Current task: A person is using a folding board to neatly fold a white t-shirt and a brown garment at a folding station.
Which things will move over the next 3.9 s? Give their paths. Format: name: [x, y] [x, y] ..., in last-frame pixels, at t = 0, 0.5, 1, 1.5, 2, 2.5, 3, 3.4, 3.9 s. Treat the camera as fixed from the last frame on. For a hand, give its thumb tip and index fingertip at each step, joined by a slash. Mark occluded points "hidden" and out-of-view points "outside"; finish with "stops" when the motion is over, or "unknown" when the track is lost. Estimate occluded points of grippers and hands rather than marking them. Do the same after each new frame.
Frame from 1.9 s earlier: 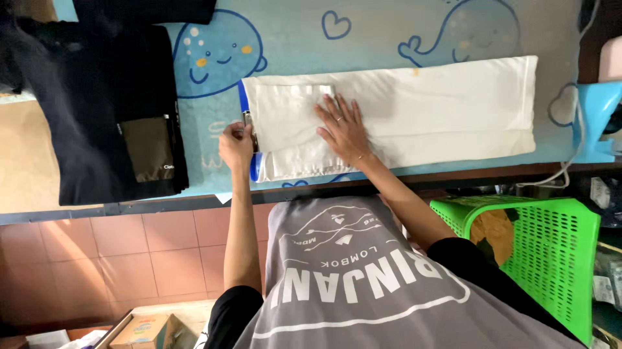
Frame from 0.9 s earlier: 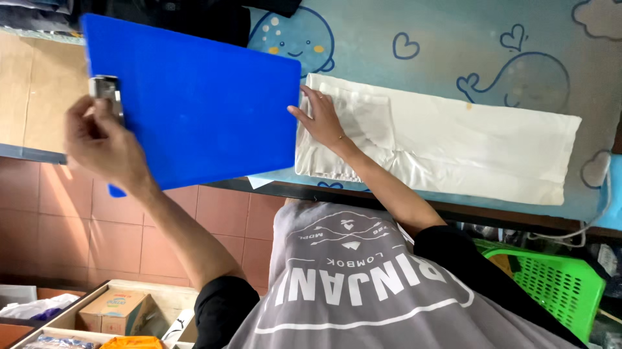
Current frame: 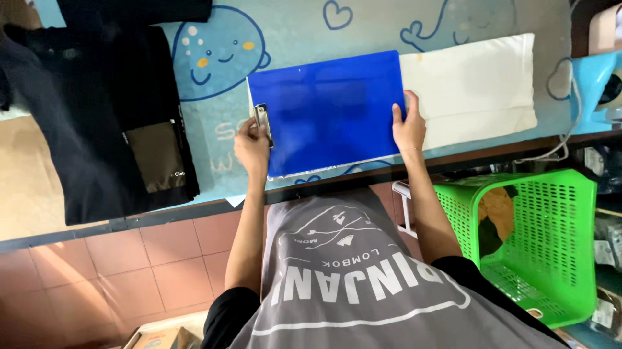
blue clipboard folding board: [328, 113] [328, 110] [331, 112] [329, 110] [257, 90] stops
white t-shirt: [457, 95] [471, 95] [455, 93] [463, 90] [438, 88] [337, 113] [331, 117] [338, 119] [330, 117]
left hand: [262, 128]/[257, 121] [360, 134]/[360, 109] [403, 134]/[403, 107] [401, 128]/[401, 102] [362, 108]/[362, 97] [280, 134]/[272, 119] [307, 114]/[284, 92] [288, 114]/[274, 95] [283, 116]/[270, 96]
right hand: [395, 104]/[404, 92] [389, 117]/[398, 94] [519, 84]/[544, 74] [537, 67]/[550, 66] [419, 85]/[440, 53] [312, 137]/[298, 124] [363, 105]/[370, 78] [286, 110]/[285, 81] [371, 101]/[390, 73]

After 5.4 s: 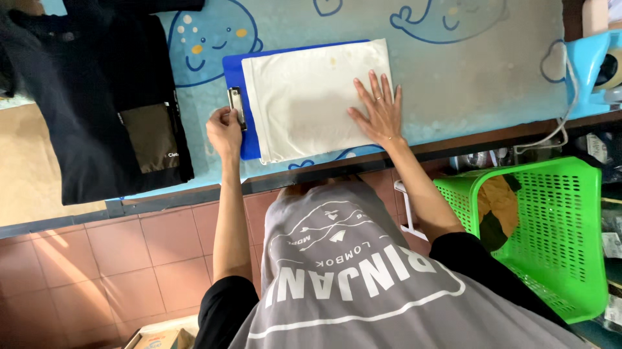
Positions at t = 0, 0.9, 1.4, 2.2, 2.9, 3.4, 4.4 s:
blue clipboard folding board: [238, 97] [119, 26] outside outside outside stops
white t-shirt: [319, 100] [324, 106] [324, 106] [324, 106] [317, 99] [333, 52] [320, 85]
left hand: [233, 112]/[231, 110] [41, 97]/[17, 82] outside outside [297, 88]/[268, 76] [266, 11]/[272, 35] [257, 30]/[255, 33]
right hand: [348, 111]/[353, 81] [313, 72]/[318, 43] outside outside [367, 57]/[388, 37] [371, 39]/[364, 17] [342, 14]/[357, 24]

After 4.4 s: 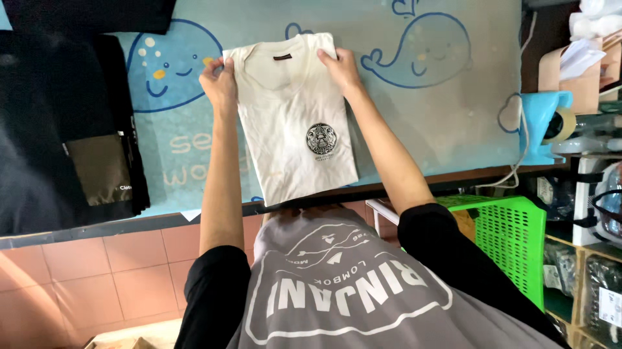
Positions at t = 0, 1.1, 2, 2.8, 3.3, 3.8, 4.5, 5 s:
white t-shirt: [292, 118] [281, 109] [285, 117] [222, 120] [206, 131] stops
stack of folded black shirts: [63, 136] [63, 136] [63, 136] [63, 136] [63, 136] [70, 134] [88, 146] [93, 139]
left hand: [229, 59]/[227, 60] [301, 147]/[277, 127] [263, 155]/[244, 153] [174, 158]/[174, 157] [117, 189]/[107, 179] [46, 210]/[46, 230] [49, 211]/[67, 214] [41, 220]/[42, 222]
right hand: [318, 51]/[332, 62] [308, 135]/[315, 108] [301, 123]/[306, 96] [263, 81]/[270, 65] [151, 78]/[162, 58] outside/[10, 40] [9, 74]/[42, 52] unknown

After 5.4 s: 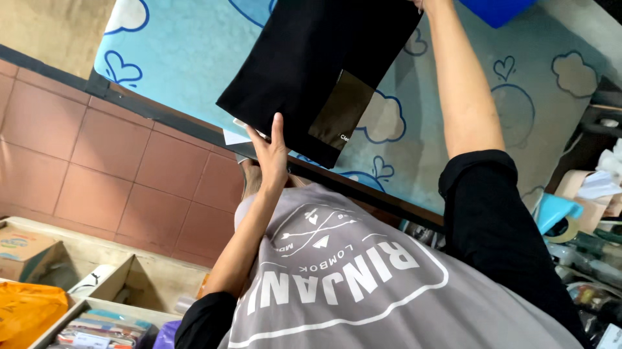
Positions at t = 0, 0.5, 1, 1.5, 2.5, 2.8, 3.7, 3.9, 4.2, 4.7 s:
white t-shirt: [243, 126] [265, 144] [265, 143] hidden hidden hidden hidden hidden hidden hidden
stack of folded black shirts: [316, 73] [327, 84] [324, 80] [327, 77] [196, 7] [197, 15] [184, 15] stops
left hand: [274, 104]/[244, 112] [304, 141]/[283, 148] [282, 133]/[266, 139] [272, 123]/[274, 140] [99, 64]/[102, 68] [99, 60]/[91, 80] [244, 41]/outside [249, 58]/[239, 13] [326, 150]/[334, 126] [381, 278]/[403, 275]

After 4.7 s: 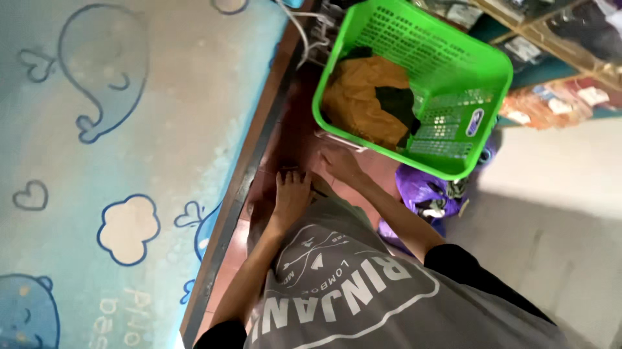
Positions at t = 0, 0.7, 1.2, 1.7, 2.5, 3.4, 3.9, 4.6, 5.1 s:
brown t-shirt: [362, 100] [361, 69] [358, 71] [373, 74] [188, 119] [127, 175] [112, 186] [58, 302] [65, 285]
left hand: [314, 193]/[309, 170] [342, 130]/[341, 123] [346, 123]/[342, 114] [362, 81]/[349, 65] [179, 156]/[156, 141] [83, 189]/[49, 197] [44, 293]/[54, 287] [140, 252]/[124, 273] [180, 244]/[173, 235]
right hand: [320, 158]/[316, 151] [349, 97]/[354, 95] [361, 82]/[362, 84] [360, 103]/[361, 94] [224, 79]/[220, 38] [153, 146]/[152, 126] [50, 127]/[61, 115] [70, 189]/[59, 175] [25, 146]/[16, 134]

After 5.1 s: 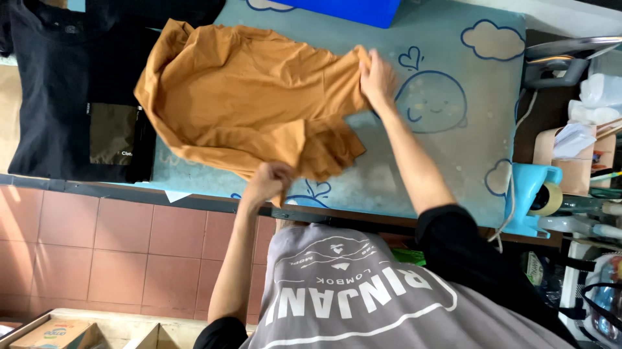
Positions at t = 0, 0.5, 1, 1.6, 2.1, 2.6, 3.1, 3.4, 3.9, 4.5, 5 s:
brown t-shirt: [253, 97] [271, 100] [334, 114] [353, 121] [352, 137] [356, 145] [340, 151] [332, 149] [340, 119] [344, 122] [347, 108]
left hand: [291, 179]/[297, 172] [301, 192]/[300, 185] [401, 211]/[409, 197] [250, 106]/[228, 99] [249, 196]/[223, 187] [272, 86]/[263, 86] [255, 80]/[239, 79] [275, 60]/[262, 63] [252, 19]/[240, 9] [319, 42]/[322, 26] [327, 20]/[322, 14]
right hand: [360, 62]/[366, 55] [359, 100]/[372, 104] [470, 103]/[485, 92] [411, 154]/[430, 148] [398, 177]/[410, 171] [410, 199]/[414, 200] [438, 121]/[439, 119] [461, 98]/[470, 111] [481, 54]/[482, 56] [465, 68]/[471, 76] [479, 36]/[481, 34]

